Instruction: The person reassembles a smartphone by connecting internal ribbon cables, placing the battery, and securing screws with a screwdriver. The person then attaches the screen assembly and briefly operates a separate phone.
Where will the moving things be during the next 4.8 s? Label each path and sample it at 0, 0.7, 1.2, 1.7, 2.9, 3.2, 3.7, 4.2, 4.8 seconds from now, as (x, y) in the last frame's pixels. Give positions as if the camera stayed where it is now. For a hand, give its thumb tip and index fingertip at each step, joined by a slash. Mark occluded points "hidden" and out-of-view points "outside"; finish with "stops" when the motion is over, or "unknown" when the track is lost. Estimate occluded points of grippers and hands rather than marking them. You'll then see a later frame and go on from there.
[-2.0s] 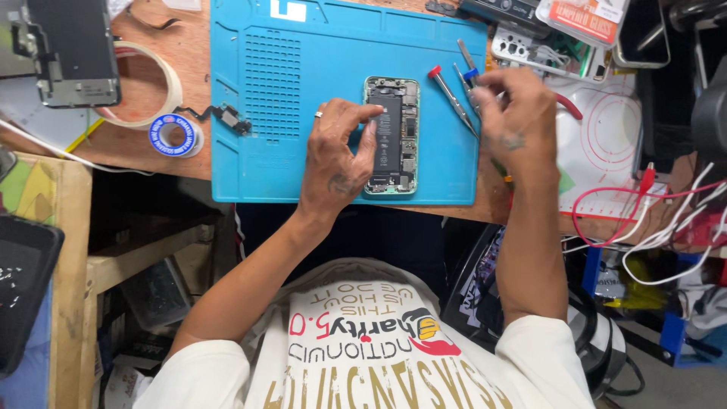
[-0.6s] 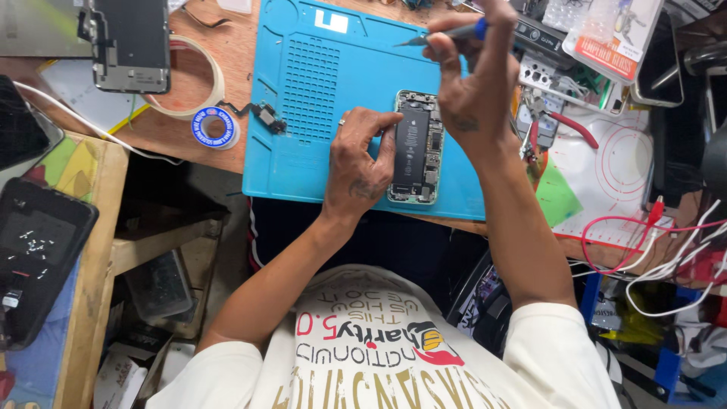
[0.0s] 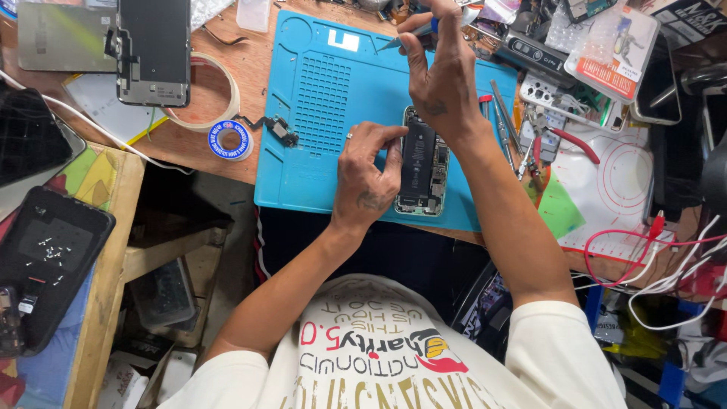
blue-capped precision screwdriver: (416, 33) (476, 77) (476, 106) (472, 110) (478, 124) stops
left hand: (397, 145)/(404, 132) (402, 137)/(396, 119) (411, 139)/(406, 126) (408, 138)/(405, 135) (410, 145)/(402, 141) stops
right hand: (403, 34)/(420, 2) (465, 76)/(496, 49) (469, 107)/(495, 76) (467, 109)/(491, 81) (474, 125)/(504, 101) stops

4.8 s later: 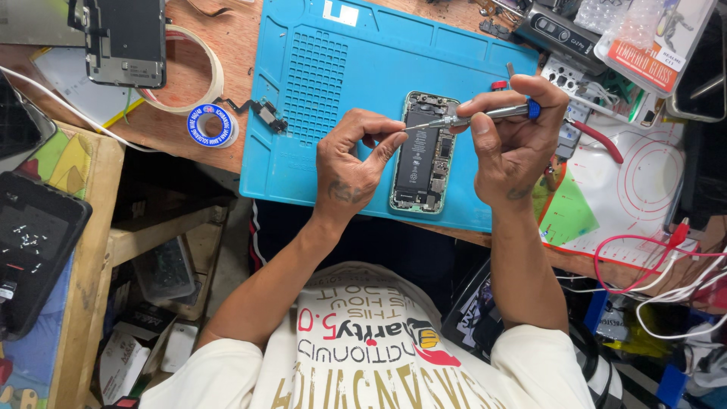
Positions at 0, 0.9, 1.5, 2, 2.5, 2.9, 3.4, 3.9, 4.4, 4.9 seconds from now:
blue-capped precision screwdriver: (483, 116) (482, 117) (484, 117) (483, 117) (483, 118) (482, 118) (480, 119) (480, 118) (480, 119) (501, 140)
right hand: (479, 115)/(514, 91) (476, 118)/(515, 90) (477, 116)/(517, 89) (477, 117)/(517, 90) (476, 117)/(516, 90) (475, 118)/(516, 89) (474, 118)/(513, 91) (474, 119)/(513, 91) (473, 120)/(513, 91) (495, 140)/(538, 117)

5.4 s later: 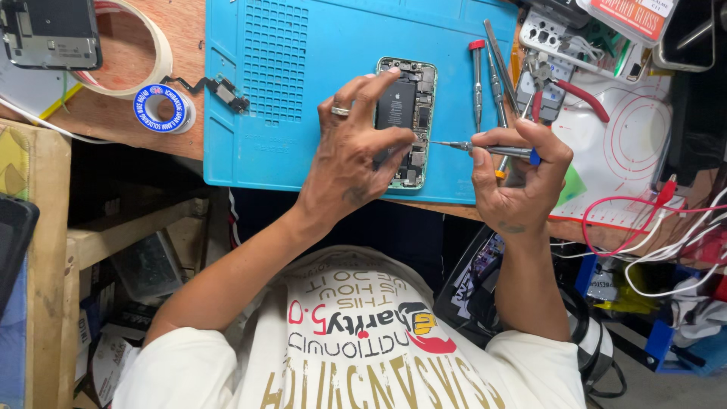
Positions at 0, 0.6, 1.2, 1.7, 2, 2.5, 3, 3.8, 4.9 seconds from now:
blue-capped precision screwdriver: (491, 149) (489, 154) (485, 152) (485, 152) (484, 151) (482, 153) (471, 151) (469, 155) (466, 147)
right hand: (478, 149)/(524, 128) (473, 152)/(515, 131) (469, 151)/(511, 130) (468, 152)/(510, 129) (467, 151)/(508, 129) (464, 152)/(505, 129) (449, 149)/(479, 125) (455, 154)/(476, 126) (452, 151)/(474, 114)

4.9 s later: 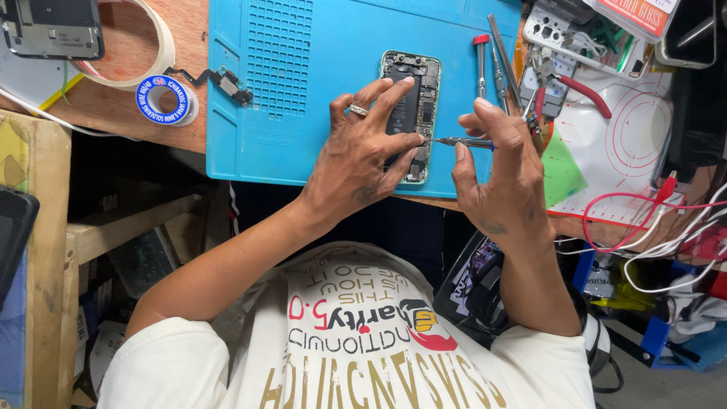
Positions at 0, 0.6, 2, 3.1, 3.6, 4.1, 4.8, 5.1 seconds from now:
blue-capped precision screwdriver: (471, 142) (472, 146) (483, 19) (464, 6) (472, 63) (472, 68) stops
left hand: (416, 159)/(418, 146) (415, 159)/(420, 146) (403, 131)/(404, 108) (375, 87)/(362, 72) (389, 93)/(375, 78) (389, 96)/(380, 88) stops
right hand: (457, 146)/(481, 108) (454, 148)/(481, 113) (452, 29)/outside (434, 13)/outside (446, 74)/(504, 26) stops

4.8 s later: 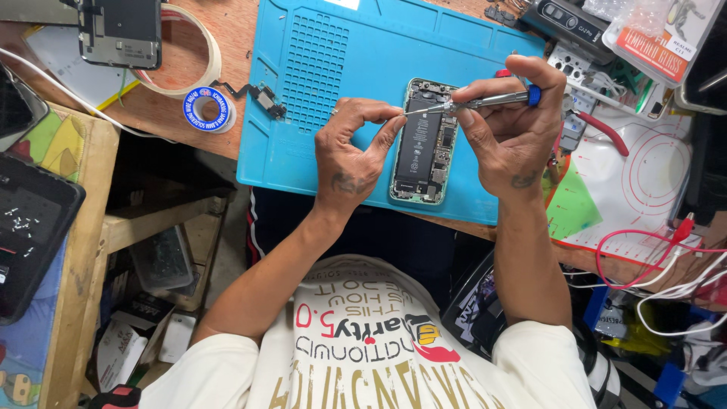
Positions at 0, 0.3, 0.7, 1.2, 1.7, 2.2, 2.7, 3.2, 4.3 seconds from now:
blue-capped precision screwdriver: (483, 102) (483, 102) (482, 103) (501, 151) (481, 170) (477, 170) (462, 161) (469, 167) (455, 42)
left hand: (405, 123)/(401, 115) (406, 123)/(401, 118) (407, 125)/(402, 116) (407, 136)/(406, 119) (407, 142)/(406, 122) stops
right hand: (460, 109)/(512, 70) (461, 109)/(512, 70) (462, 111)/(513, 72) (480, 153)/(527, 130) (468, 172)/(498, 146) (463, 172)/(489, 145) (444, 168)/(464, 129) (442, 164)/(464, 140) (433, 50)/(468, 29)

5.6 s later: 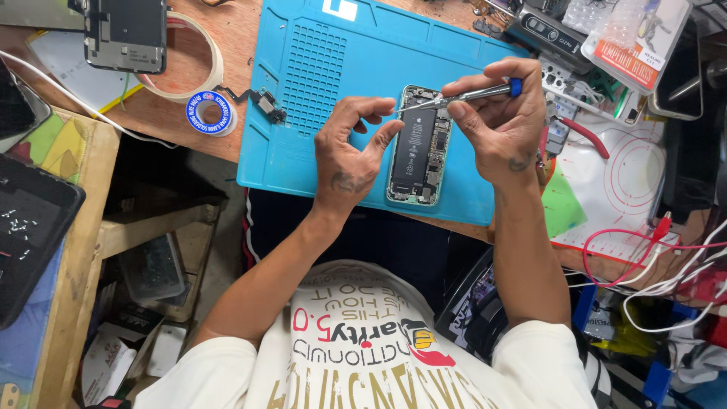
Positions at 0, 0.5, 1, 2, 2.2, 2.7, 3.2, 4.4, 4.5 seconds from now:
blue-capped precision screwdriver: (470, 95) (475, 101) (471, 109) (466, 110) (466, 110) (470, 112) hidden (474, 112) (474, 112)
left hand: (403, 126)/(392, 104) (397, 122)/(389, 114) (397, 127)/(388, 119) (401, 131)/(387, 124) (402, 131)/(388, 123) (402, 131)/(394, 121) stops
right hand: (454, 103)/(491, 75) (459, 109)/(498, 83) (454, 115)/(495, 92) (447, 118)/(487, 92) (447, 118)/(488, 90) (453, 119)/(496, 93) unknown

